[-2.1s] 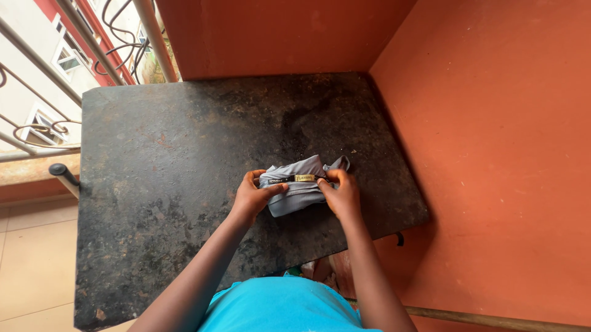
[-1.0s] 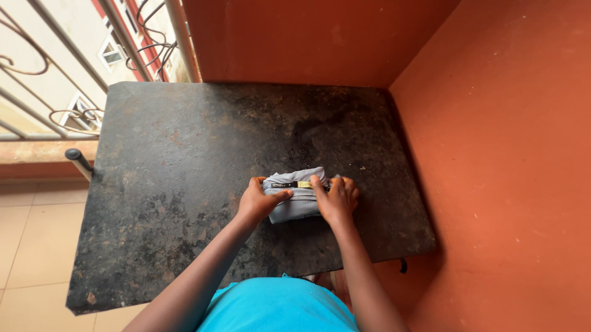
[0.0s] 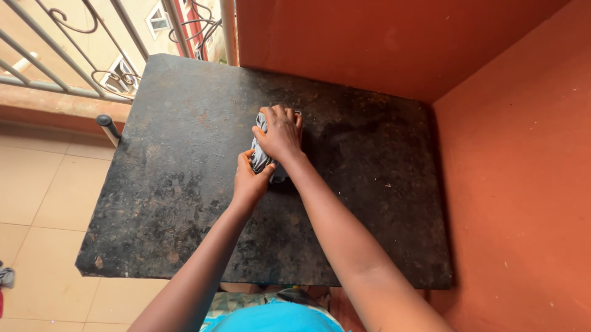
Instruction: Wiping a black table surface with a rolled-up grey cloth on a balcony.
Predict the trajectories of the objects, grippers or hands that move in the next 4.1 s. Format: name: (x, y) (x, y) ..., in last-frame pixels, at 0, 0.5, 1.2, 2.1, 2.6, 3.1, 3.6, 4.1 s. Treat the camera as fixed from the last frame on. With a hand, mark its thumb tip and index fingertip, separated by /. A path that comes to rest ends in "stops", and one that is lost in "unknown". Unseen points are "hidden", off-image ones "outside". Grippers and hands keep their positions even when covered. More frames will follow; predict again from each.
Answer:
grey cloth: (271, 148) (275, 138) (200, 114) (176, 122) (238, 127) (204, 155) (200, 154) (235, 141)
left hand: (272, 164)/(252, 152) (207, 157)/(196, 134) (194, 167)/(185, 142) (180, 168)/(172, 148) (177, 166)/(172, 147) (173, 167)/(176, 146) stops
right hand: (254, 129)/(264, 110) (253, 159)/(289, 120) (209, 147)/(202, 94) (192, 162)/(174, 115) (228, 166)/(257, 131) (229, 195)/(217, 154) (212, 203)/(217, 157) (246, 171)/(274, 136)

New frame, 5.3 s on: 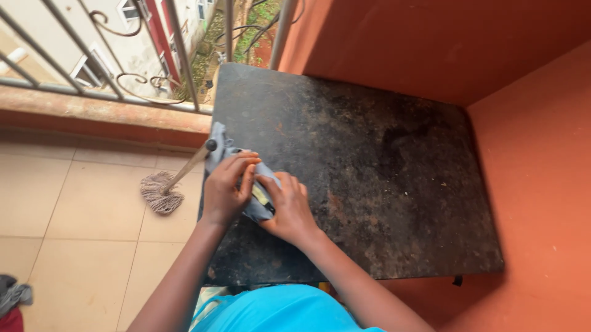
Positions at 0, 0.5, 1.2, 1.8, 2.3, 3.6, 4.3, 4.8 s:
grey cloth: (248, 177) (240, 131) (250, 155) (230, 174) (235, 137) (241, 123) (242, 120) (245, 93)
string mop with wooden handle: (182, 173) (182, 173) (181, 181) (172, 197) (165, 176) (172, 173) (182, 167) (186, 165)
left hand: (252, 166)/(256, 161) (242, 166)/(246, 158) (235, 146)/(236, 130) (156, 95)/(156, 91) (193, 112)/(192, 105) (209, 120)/(209, 113) (232, 117)/(230, 108) (228, 131)/(207, 98)
right hand: (259, 217)/(259, 176) (252, 160)/(257, 121) (244, 181)/(244, 147) (235, 205)/(224, 162) (228, 159)/(230, 121) (237, 138)/(229, 103) (238, 133)/(236, 110) (242, 109)/(248, 77)

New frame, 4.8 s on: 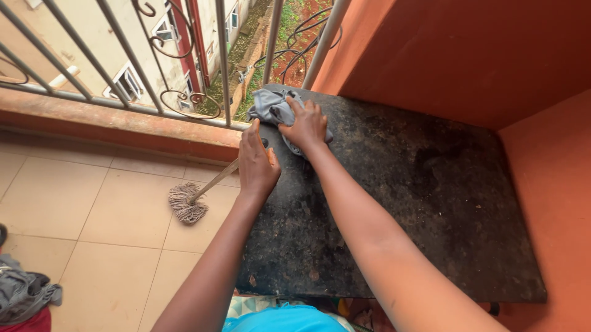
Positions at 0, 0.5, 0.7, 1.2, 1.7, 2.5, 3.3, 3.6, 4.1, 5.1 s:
grey cloth: (284, 113) (289, 143) (292, 149) (301, 151) (312, 125) (294, 120) (292, 124) (291, 113) (288, 120) (310, 165)
left hand: (270, 149)/(254, 119) (266, 160)/(248, 133) (295, 182)/(299, 179) (288, 180)/(293, 166) (287, 179)/(298, 157) (290, 180)/(294, 162) (292, 179)/(294, 158) (292, 179)/(297, 160) stops
right hand: (281, 127)/(289, 98) (290, 166)/(297, 134) (291, 167)/(303, 142) (301, 181)/(314, 149) (316, 140)/(329, 116) (268, 129)/(269, 112) (266, 134)/(267, 116) (265, 119)/(265, 102) (274, 132)/(272, 111) (301, 211)/(309, 172)

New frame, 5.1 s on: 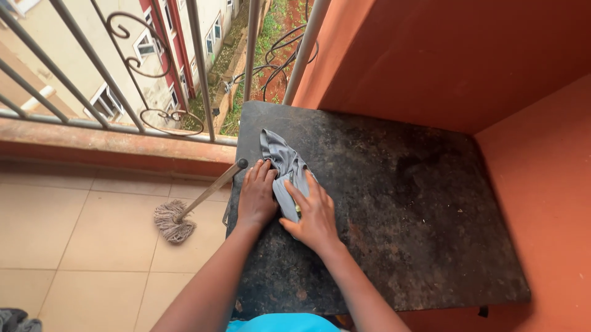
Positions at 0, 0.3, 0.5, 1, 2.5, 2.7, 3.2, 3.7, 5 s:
grey cloth: (289, 173) (314, 170) (339, 152) (293, 158) (308, 149) (297, 152) (284, 140) (283, 153) (257, 134)
left hand: (273, 189)/(275, 172) (271, 189)/(275, 172) (271, 189)/(275, 173) (271, 190)/(271, 169) (289, 181)/(280, 164) (287, 184)/(277, 163) (287, 185)/(278, 168) (287, 186)/(268, 167) (289, 184)/(267, 161)
right hand: (283, 221)/(288, 181) (327, 198)/(338, 177) (341, 181)/(362, 162) (291, 204)/(298, 172) (304, 188)/(311, 156) (307, 194)/(303, 166) (297, 168)/(301, 138) (301, 197)/(291, 160) (265, 157)/(263, 130)

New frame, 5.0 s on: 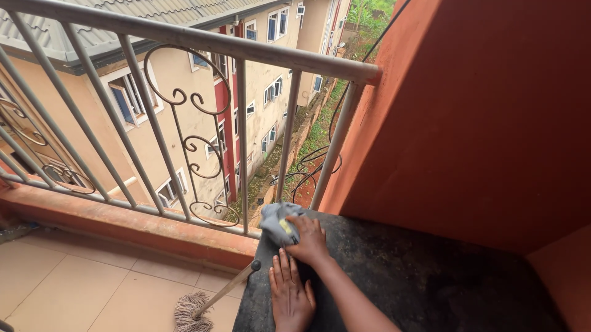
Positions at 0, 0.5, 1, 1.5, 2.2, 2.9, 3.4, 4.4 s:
grey cloth: (282, 224) (285, 225) (287, 219) (288, 218) (293, 221) (321, 226) (341, 247) (350, 263)
left hand: (308, 280)/(288, 254) (312, 280)/(282, 255) (308, 273)/(282, 248) (304, 267)/(278, 240) (300, 261)/(278, 240) (295, 257)/(278, 238) (295, 259)/(278, 240) (384, 299)/(351, 259)
right hand: (286, 248)/(288, 220) (272, 254)/(273, 226) (267, 232)/(267, 213) (274, 229)/(281, 206) (278, 239)/(270, 216) (310, 231)/(319, 208) (334, 261)/(334, 232) (385, 270)/(383, 254)

